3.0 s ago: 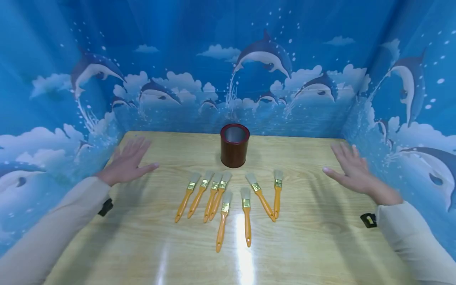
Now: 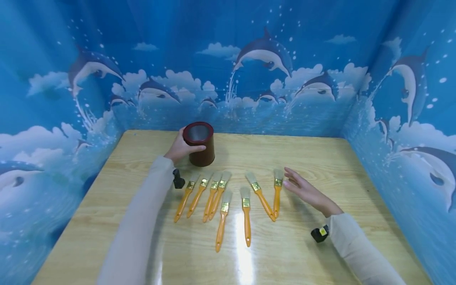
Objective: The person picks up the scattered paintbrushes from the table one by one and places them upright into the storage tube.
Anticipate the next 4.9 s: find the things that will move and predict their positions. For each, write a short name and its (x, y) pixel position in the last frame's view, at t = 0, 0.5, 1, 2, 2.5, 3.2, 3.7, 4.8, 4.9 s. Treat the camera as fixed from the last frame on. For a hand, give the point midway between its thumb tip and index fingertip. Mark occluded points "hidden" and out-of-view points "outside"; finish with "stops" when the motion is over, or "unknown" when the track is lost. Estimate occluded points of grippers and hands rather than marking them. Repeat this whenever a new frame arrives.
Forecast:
dark red-brown storage tube: (199, 144) (187, 146) (181, 149) stops
orange-handled paintbrush: (277, 194) (277, 194) (277, 194) (278, 194) (283, 185) (250, 161) (217, 129) (185, 141) (185, 141)
left hand: (195, 135) (182, 136) (176, 140) stops

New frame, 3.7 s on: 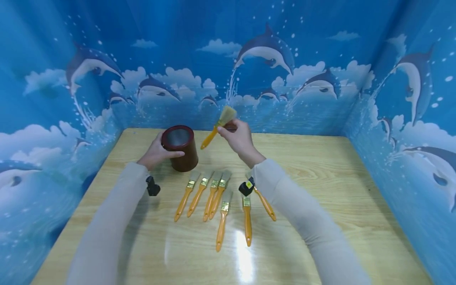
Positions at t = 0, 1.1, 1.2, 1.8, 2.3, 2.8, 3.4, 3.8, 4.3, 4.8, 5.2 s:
orange-handled paintbrush: (217, 128) (185, 138) stops
orange-handled paintbrush: (263, 199) (263, 199) (263, 199) (263, 199) (263, 199) (263, 199) (263, 196) (263, 189) (255, 173) (231, 153) (208, 137)
right hand: (217, 126) (190, 123) (192, 123) (235, 139) (258, 163) (257, 181) (255, 184) (255, 176) (251, 161) (231, 146) (209, 130)

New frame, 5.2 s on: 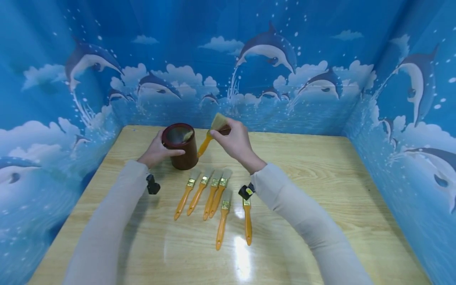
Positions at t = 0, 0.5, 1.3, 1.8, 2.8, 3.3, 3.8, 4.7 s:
orange-handled paintbrush: (209, 136) (189, 123) (184, 138) stops
orange-handled paintbrush: (248, 215) (248, 215) (248, 215) (248, 215) (248, 215) (247, 217) (254, 215) (244, 183)
right hand: (211, 129) (189, 116) (181, 123) (213, 137) (251, 184) (246, 200) (246, 202) (239, 168)

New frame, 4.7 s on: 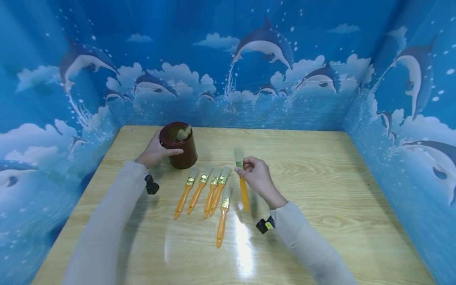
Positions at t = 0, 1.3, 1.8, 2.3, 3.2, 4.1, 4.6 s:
orange-handled paintbrush: (242, 180) (194, 125) (187, 126) (174, 139) stops
right hand: (237, 166) (193, 120) (185, 120) (184, 124) (222, 159) (228, 197) (225, 202)

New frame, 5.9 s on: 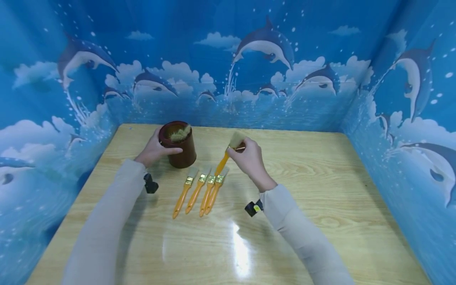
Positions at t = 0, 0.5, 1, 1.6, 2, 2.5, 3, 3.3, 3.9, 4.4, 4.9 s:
orange-handled paintbrush: (227, 156) (201, 119) (174, 119) (170, 123) (169, 136) (170, 141) (163, 138) (168, 127) (167, 137) stops
right hand: (228, 148) (202, 113) (175, 113) (168, 118) (166, 122) (176, 141) (161, 138) (168, 119) (172, 130) (204, 155) (223, 174)

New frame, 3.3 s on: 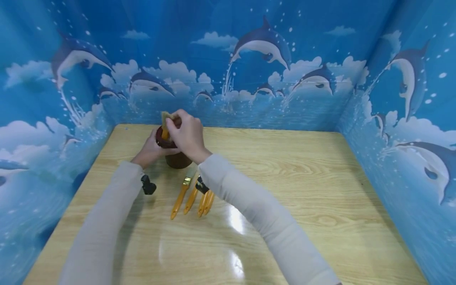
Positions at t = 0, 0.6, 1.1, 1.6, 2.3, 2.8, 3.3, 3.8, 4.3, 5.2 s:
orange-handled paintbrush: (165, 127) (165, 137) (165, 137) (165, 137) (165, 137) (165, 137) (165, 137) (165, 137) (165, 137) hidden
orange-handled paintbrush: (211, 198) (211, 198) (211, 198) (211, 198) (218, 191) (226, 192) (230, 164) (220, 129) (205, 111) (177, 118)
right hand: (165, 119) (170, 131) (202, 155) (221, 174) (217, 180) (223, 183) (228, 155) (218, 126) (205, 107) (179, 111)

